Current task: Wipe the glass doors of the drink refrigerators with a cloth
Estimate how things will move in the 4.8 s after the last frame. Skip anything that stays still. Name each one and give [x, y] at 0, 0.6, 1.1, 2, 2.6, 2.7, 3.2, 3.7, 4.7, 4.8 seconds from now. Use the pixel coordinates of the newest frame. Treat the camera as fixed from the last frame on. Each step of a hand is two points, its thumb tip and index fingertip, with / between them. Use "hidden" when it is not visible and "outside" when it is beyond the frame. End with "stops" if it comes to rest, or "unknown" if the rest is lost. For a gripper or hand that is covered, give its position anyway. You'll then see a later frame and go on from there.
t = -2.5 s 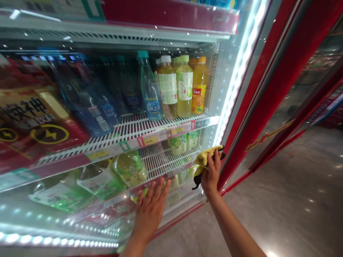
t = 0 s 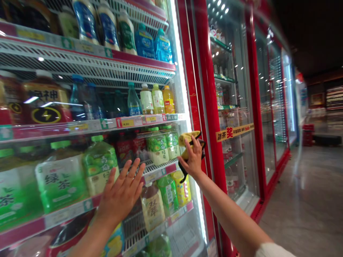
yellow and black cleaning cloth: [189, 145] [176, 165] [159, 174] [125, 169] [75, 191] [66, 223] [40, 198] [10, 225] outside outside
left hand: [142, 184]/[144, 165] [141, 186]/[144, 169] [114, 211]/[113, 192] outside/[21, 236] outside outside outside outside outside outside
right hand: [181, 156]/[185, 142] [173, 169]/[167, 162] [157, 180]/[146, 177] [114, 183]/[105, 174] [50, 213]/[30, 206] [46, 245]/[15, 251] [12, 216]/outside outside outside outside

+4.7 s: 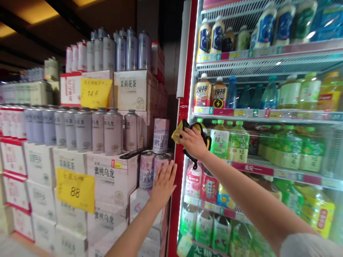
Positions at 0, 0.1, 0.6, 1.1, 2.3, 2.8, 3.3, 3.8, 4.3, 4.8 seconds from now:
yellow and black cleaning cloth: [190, 136] [189, 149] [190, 157] [198, 153] [253, 168] [275, 172] [291, 176] [313, 178] [336, 181] [341, 185]
left hand: [176, 184]/[177, 165] [174, 185]/[174, 166] [171, 191]/[170, 172] [177, 186]/[177, 167] [205, 176]/[206, 159] [222, 177]/[225, 158] [236, 179]/[238, 157] [254, 184]/[259, 163] [284, 183]/[295, 163] [289, 183]/[301, 166]
right hand: [182, 141]/[174, 137] [180, 155]/[173, 152] [182, 166]/[175, 163] [193, 163]/[185, 160] [239, 169]/[233, 165] [262, 171]/[256, 163] [279, 172]/[273, 167] [298, 175]/[292, 168] [322, 178]/[317, 164] [334, 184]/[330, 168]

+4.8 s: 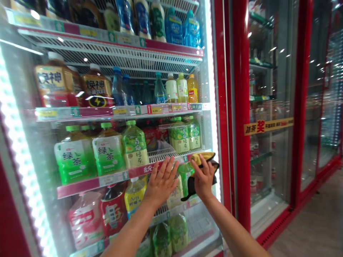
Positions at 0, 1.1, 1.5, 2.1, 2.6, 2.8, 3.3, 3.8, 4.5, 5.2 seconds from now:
yellow and black cleaning cloth: [203, 166] [225, 163] [226, 178] [218, 168] [201, 169] [181, 184] [163, 199] [144, 208] [142, 199] [85, 212]
left hand: [178, 180]/[179, 163] [180, 177]/[181, 161] [180, 175]/[183, 161] [180, 177]/[181, 161] [160, 203]/[167, 186] [147, 214]/[152, 195] [124, 226]/[126, 204] [97, 246]/[95, 222] outside/[59, 241] outside
right hand: [201, 166]/[195, 156] [224, 166]/[224, 155] [224, 178]/[227, 167] [212, 172]/[214, 161] [196, 172]/[194, 160] [176, 189]/[169, 181] [159, 206]/[143, 204] [143, 215]/[123, 216] [131, 213]/[114, 212] [75, 230]/[51, 228]

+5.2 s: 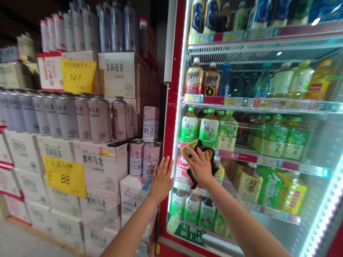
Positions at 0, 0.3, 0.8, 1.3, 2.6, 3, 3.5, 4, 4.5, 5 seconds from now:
yellow and black cleaning cloth: [197, 155] [200, 148] [185, 144] [178, 174] [194, 180] [207, 195] [220, 190] [232, 195] [254, 195] [281, 200]
left hand: [172, 175]/[173, 160] [169, 177]/[169, 161] [167, 181]/[166, 164] [160, 188]/[159, 171] [165, 194]/[168, 178] [180, 194]/[182, 177] [193, 190]/[195, 174] [197, 187]/[200, 172] [213, 190]/[218, 174] [230, 195]/[238, 180]
right hand: [192, 161]/[184, 154] [190, 155]/[183, 149] [177, 151]/[169, 147] [169, 180]/[163, 177] [186, 189]/[180, 185] [198, 200]/[192, 196] [212, 193]/[203, 186] [226, 194]/[216, 187] [250, 196]/[240, 184] [276, 200]/[272, 187]

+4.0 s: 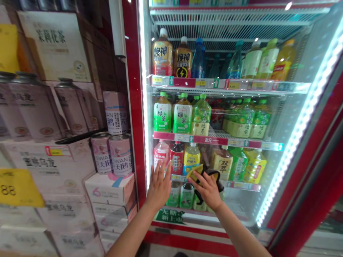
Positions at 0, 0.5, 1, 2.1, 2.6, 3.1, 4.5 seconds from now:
yellow and black cleaning cloth: [204, 180] [223, 176] [243, 177] [274, 176] [282, 176] [271, 206] [264, 182]
left hand: [170, 178]/[172, 162] [187, 178]/[190, 163] [202, 180]/[208, 165] [229, 176]/[240, 169] stops
right hand: [199, 179]/[189, 175] [220, 178]/[210, 169] [241, 178]/[237, 167] [272, 179]/[277, 167] [275, 180]/[291, 170] [273, 205]/[285, 201] [255, 182]/[265, 176]

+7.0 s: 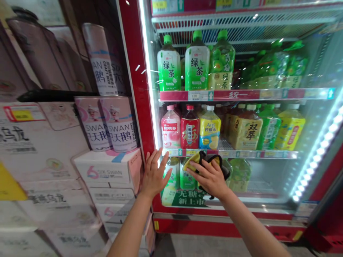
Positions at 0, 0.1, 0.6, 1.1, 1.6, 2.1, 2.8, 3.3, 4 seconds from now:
yellow and black cleaning cloth: [206, 167] [218, 160] [197, 161] [183, 153] [167, 144] [168, 181] [166, 163] [171, 175] [170, 202]
left hand: [170, 167]/[169, 153] [168, 167]/[167, 154] [160, 169]/[157, 155] [153, 170]/[152, 157] [138, 171]/[139, 158] [123, 162]/[132, 154] [131, 160]/[141, 155] [144, 160]/[154, 143] [149, 158]/[158, 148]
right hand: [197, 172]/[187, 167] [207, 162]/[198, 156] [185, 167]/[175, 163] [172, 161]/[162, 157] [155, 153]/[147, 150] [158, 189]/[150, 186] [157, 178]/[147, 174] [159, 190]/[150, 185] [160, 210]/[152, 204]

